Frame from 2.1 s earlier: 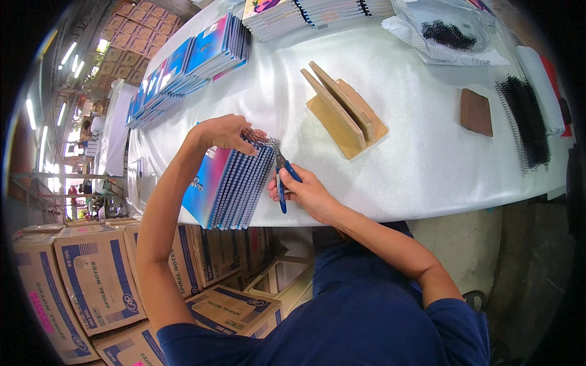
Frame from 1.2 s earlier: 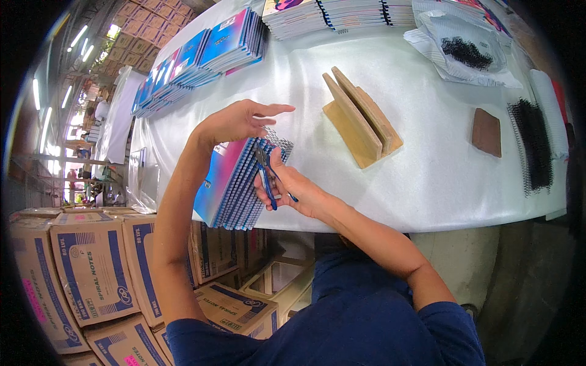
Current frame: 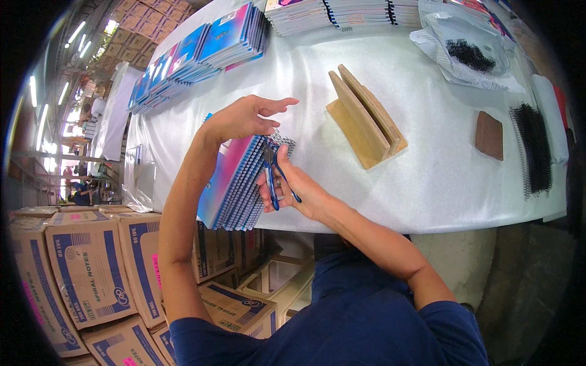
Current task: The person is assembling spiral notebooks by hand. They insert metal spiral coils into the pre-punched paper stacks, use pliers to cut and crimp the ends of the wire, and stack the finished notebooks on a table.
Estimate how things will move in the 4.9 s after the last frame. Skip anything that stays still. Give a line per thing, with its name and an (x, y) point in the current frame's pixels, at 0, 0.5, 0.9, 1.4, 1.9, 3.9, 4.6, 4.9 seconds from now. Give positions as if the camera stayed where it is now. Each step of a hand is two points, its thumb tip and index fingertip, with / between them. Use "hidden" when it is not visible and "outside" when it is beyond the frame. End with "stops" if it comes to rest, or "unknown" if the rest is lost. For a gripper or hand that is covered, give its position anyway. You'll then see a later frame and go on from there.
blue-handled cutting pliers: (272, 165) (274, 163) (277, 166) (278, 171) (282, 174) (291, 177) stops
left hand: (271, 130)/(288, 110) (272, 132)/(299, 109) (274, 133)/(299, 110) (280, 141)/(310, 115) (283, 144)/(315, 122) (283, 144)/(318, 118) (287, 147)/(319, 118) (294, 149)/(320, 118)
right hand: (285, 142)/(263, 183) (285, 142)/(271, 184) (291, 145)/(267, 184) (291, 149)/(271, 187) (296, 154)/(273, 191) (300, 152)/(281, 190) (301, 153)/(283, 189) (302, 148)/(284, 183)

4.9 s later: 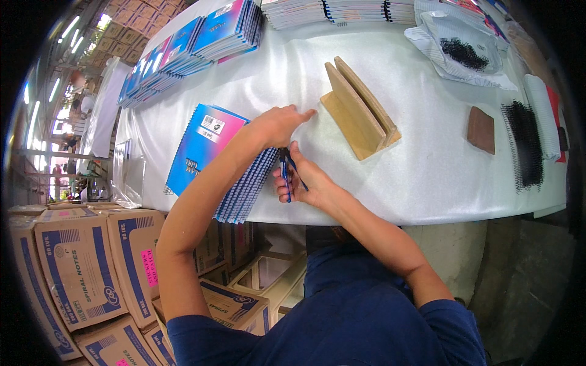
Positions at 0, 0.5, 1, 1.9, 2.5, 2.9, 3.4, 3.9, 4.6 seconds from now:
blue-handled cutting pliers: (287, 166) (286, 167) (290, 166) (359, 130) (359, 130) (359, 130) (357, 134) (345, 171) (243, 136)
stack of blue and pink spiral notebooks: (223, 165) (223, 164) (222, 162) (215, 166) (215, 166) (220, 166) (208, 153) (194, 167) (203, 156)
bunch of black coil offcuts: hidden hidden hidden (289, 147) (471, 19) hidden hidden hidden hidden
left hand: (287, 141)/(314, 110) (286, 142)/(315, 110) (290, 144)/(318, 113) (280, 127)/(267, 72) (217, 224)/(195, 223) (249, 205)/(214, 209) (222, 194)/(184, 196) (215, 163)/(194, 149) (230, 149)/(216, 134)
right hand: (295, 139)/(277, 174) (296, 144)/(272, 178) (295, 141)/(285, 171) (290, 160)/(291, 140) (457, 10)/(470, 10) (382, 136)/(386, 128) (364, 146)/(375, 120) (364, 155)/(350, 145) (259, 136)/(247, 125)

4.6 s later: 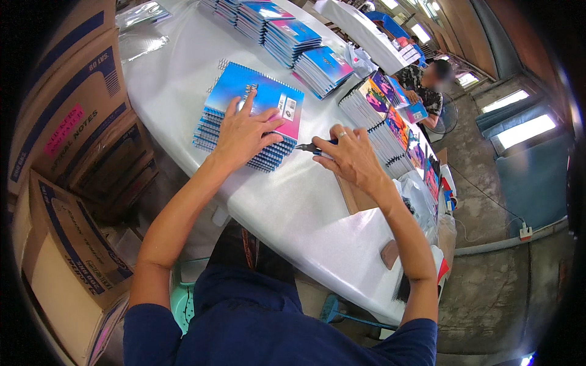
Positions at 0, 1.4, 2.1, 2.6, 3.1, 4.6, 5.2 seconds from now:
blue-handled cutting pliers: (314, 148) (301, 150) (299, 152) (292, 156) (288, 161) (279, 166) (276, 170)
left hand: (281, 139)/(281, 119) (275, 142)/(279, 120) (270, 148)/(282, 120) (269, 150)/(283, 118) (266, 156)/(283, 120) (262, 164)/(285, 124) (261, 168)/(282, 127)
right hand: (318, 158)/(317, 145) (317, 163)/(315, 148) (316, 157)/(311, 144) (310, 162)/(306, 155) (308, 155)/(297, 149) (298, 181)/(296, 178) (292, 178)/(291, 175)

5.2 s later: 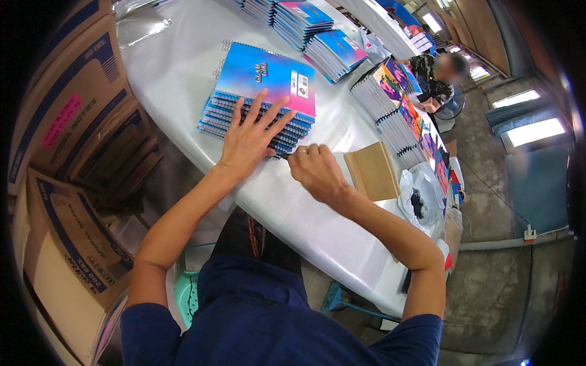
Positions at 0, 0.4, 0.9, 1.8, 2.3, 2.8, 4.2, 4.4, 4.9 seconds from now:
blue-handled cutting pliers: (287, 156) (290, 160) hidden hidden (328, 178) (330, 187) (327, 184) (326, 182) (332, 181)
stack of blue and pink spiral notebooks: (259, 100) (261, 100) (261, 100) (261, 100) (263, 99) (263, 101) (251, 134) (248, 133) (246, 129)
right hand: (304, 165)/(303, 163) (311, 157)/(302, 153) (309, 160)/(304, 157) (300, 167)/(299, 163) (329, 176)/(332, 166) (325, 96)/(293, 103) (331, 199)/(338, 182) (322, 203)/(331, 187) (325, 187)/(338, 182)

